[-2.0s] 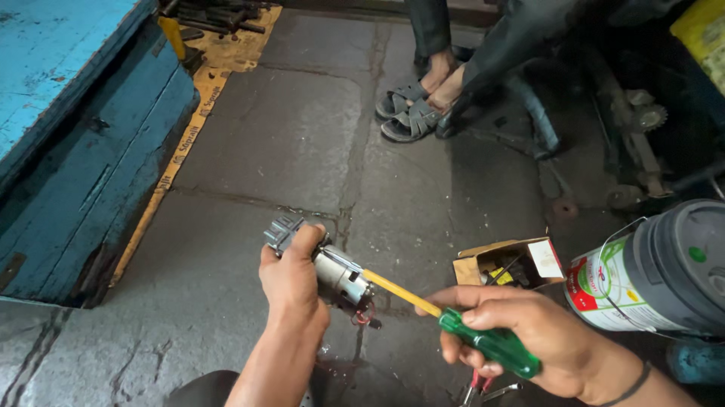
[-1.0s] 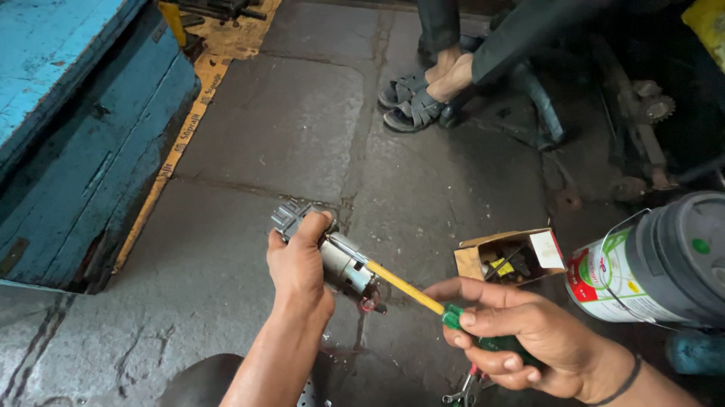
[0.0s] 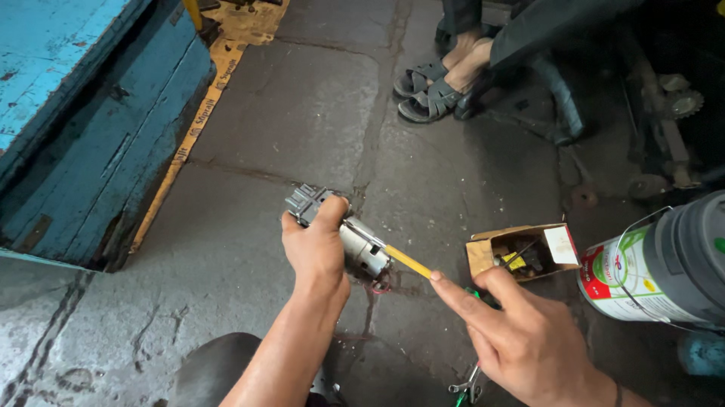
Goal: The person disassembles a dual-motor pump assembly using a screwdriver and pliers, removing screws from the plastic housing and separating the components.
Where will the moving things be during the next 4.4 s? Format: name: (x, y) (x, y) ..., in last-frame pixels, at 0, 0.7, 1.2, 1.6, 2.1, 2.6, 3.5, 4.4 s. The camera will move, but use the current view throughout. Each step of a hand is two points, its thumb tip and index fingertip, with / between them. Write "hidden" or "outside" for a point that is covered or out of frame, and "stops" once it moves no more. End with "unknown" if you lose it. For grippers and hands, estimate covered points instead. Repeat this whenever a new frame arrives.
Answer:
green-handled screwdriver with yellow shaft: (434, 277) (447, 288) (459, 287) (448, 287) (448, 293) (448, 290) (447, 294) (443, 306)
right hand: (459, 319)/(437, 270) (455, 307)/(449, 271) (483, 288)/(436, 289) (475, 322)/(448, 276) (470, 322)/(444, 280) (471, 319)/(448, 281) (484, 293)/(444, 282) (464, 314)/(428, 316)

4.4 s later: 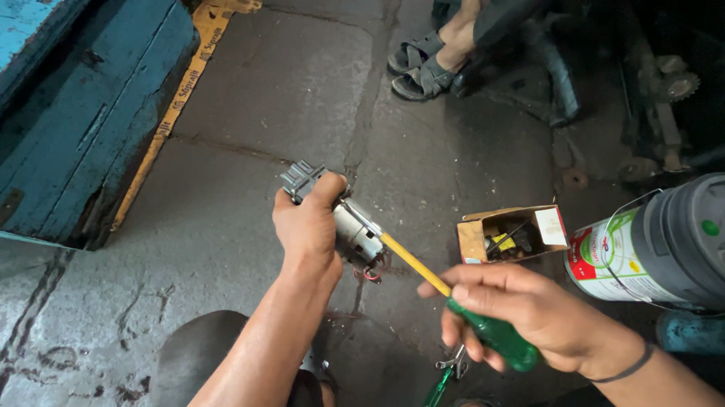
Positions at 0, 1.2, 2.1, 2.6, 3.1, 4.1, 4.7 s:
dual-motor pump assembly: (341, 217) (350, 219) (358, 223) (362, 226) (363, 228) (368, 230) (390, 248)
green-handled screwdriver with yellow shaft: (439, 285) (448, 292) (454, 295) (455, 300) (457, 305) (457, 294) (462, 264)
left hand: (335, 179)/(318, 179) (357, 174)/(333, 178) (364, 183)/(343, 180) (370, 186)/(348, 186) (371, 187)/(349, 189) (376, 191)/(354, 191) (409, 215)/(385, 212)
right hand: (461, 293)/(424, 294) (455, 276)/(435, 306) (454, 265)/(430, 305) (441, 273)/(434, 297) (431, 283)/(433, 291) (425, 290)/(430, 269) (409, 247)/(419, 245)

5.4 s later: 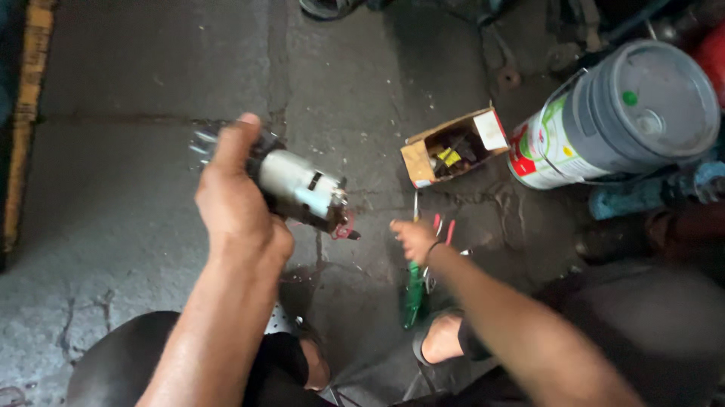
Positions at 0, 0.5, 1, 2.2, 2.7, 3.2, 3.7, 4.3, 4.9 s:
dual-motor pump assembly: (279, 176) (254, 160) (242, 142) (249, 149) (250, 148) (311, 170) (327, 171) (290, 160) (250, 142)
green-handled screwdriver with yellow shaft: (416, 254) (418, 266) (390, 202) (394, 183) (410, 165) (404, 179) (406, 189) (387, 183) (400, 202)
left hand: (244, 117)/(255, 128) (159, 81)/(215, 111) (116, 94)/(237, 91) (151, 100)/(262, 96) (165, 106)/(246, 104) (235, 122)/(317, 111) (244, 131)/(311, 71) (195, 123)/(270, 111) (133, 104)/(214, 103)
right hand: (388, 221)/(398, 233) (394, 235)/(398, 242) (381, 204)/(382, 207) (415, 216)/(398, 169) (414, 187)/(397, 189) (382, 189)/(379, 197) (392, 202)/(372, 207) (396, 235)/(387, 177) (424, 231)/(405, 186)

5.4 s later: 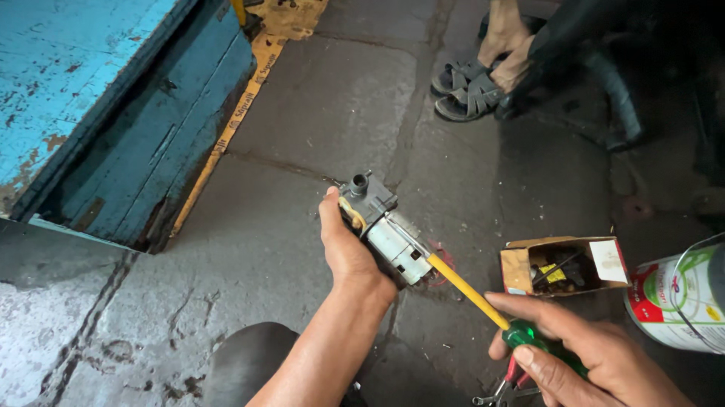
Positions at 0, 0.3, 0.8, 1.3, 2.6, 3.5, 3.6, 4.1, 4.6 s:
green-handled screwdriver with yellow shaft: (498, 320) (500, 319) (500, 319) (505, 308) (483, 316) (483, 314) (480, 311) (485, 333) (481, 305)
left hand: (329, 189)/(371, 200) (329, 188)/(368, 197) (331, 187)/(370, 198) (336, 190)/(366, 199) (334, 194)/(358, 202) (330, 196)/(359, 199) (328, 194)/(356, 199) (329, 192)/(360, 194) (328, 191)/(355, 200)
right hand: (522, 355)/(501, 305) (522, 351)/(504, 302) (520, 352)/(502, 302) (514, 342)/(506, 292) (477, 331)/(473, 318) (483, 350)/(483, 295) (484, 349)/(483, 294) (514, 329)/(453, 312) (495, 336)/(493, 271)

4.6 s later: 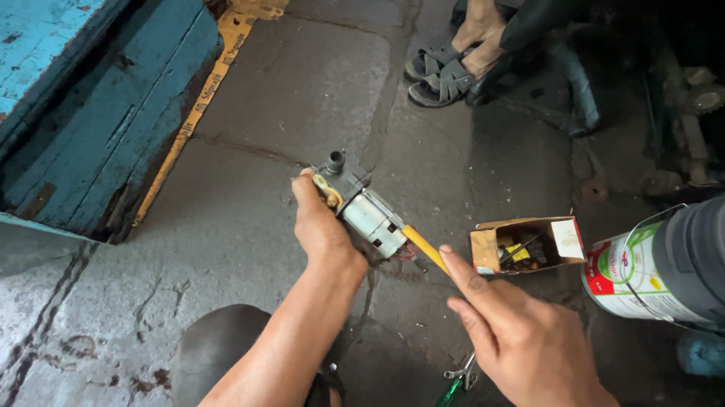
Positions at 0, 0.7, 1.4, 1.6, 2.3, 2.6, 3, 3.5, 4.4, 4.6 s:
green-handled screwdriver with yellow shaft: (455, 277) (456, 281) (452, 301) (467, 277) (459, 311) (462, 290) (454, 303) (462, 295) (457, 292) (452, 292)
right hand: (469, 306)/(467, 244) (465, 296)/(454, 238) (454, 318)/(422, 257) (459, 302)/(443, 236) (453, 331)/(431, 257) (450, 317)/(432, 249) (461, 320)/(419, 262) (475, 325)/(436, 279) (472, 306)/(430, 271) (456, 315)/(431, 266)

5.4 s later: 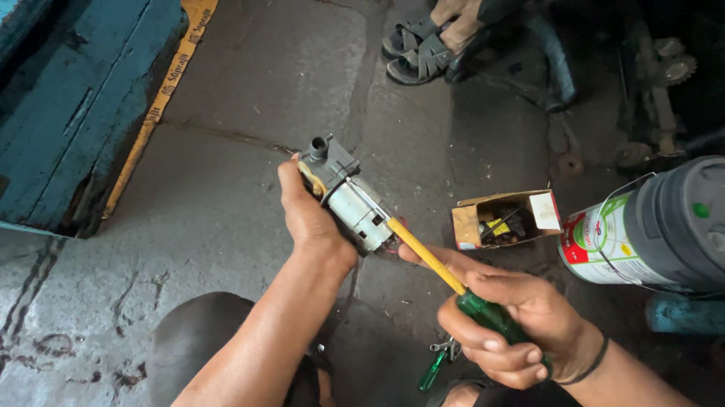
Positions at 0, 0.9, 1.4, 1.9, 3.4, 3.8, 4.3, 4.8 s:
dual-motor pump assembly: (346, 199) (340, 193) (341, 196) (329, 190) (337, 201) (342, 194) (352, 197) (345, 187)
green-handled screwdriver with yellow shaft: (453, 283) (447, 275) (448, 261) (439, 266) (450, 277) (444, 271) (452, 276) (445, 259)
left hand: (292, 155)/(329, 164) (281, 148)/(316, 153) (279, 153)/(310, 153) (269, 153)/(309, 155) (283, 158)/(313, 163) (283, 155)/(318, 161) (298, 156)/(329, 163) (285, 145)/(313, 156)
right hand: (474, 277)/(405, 252) (475, 283)/(410, 262) (449, 274)/(436, 206) (463, 268)/(408, 241) (473, 280)/(414, 260) (455, 278)/(416, 246) (469, 297)/(427, 251) (441, 283)/(428, 228)

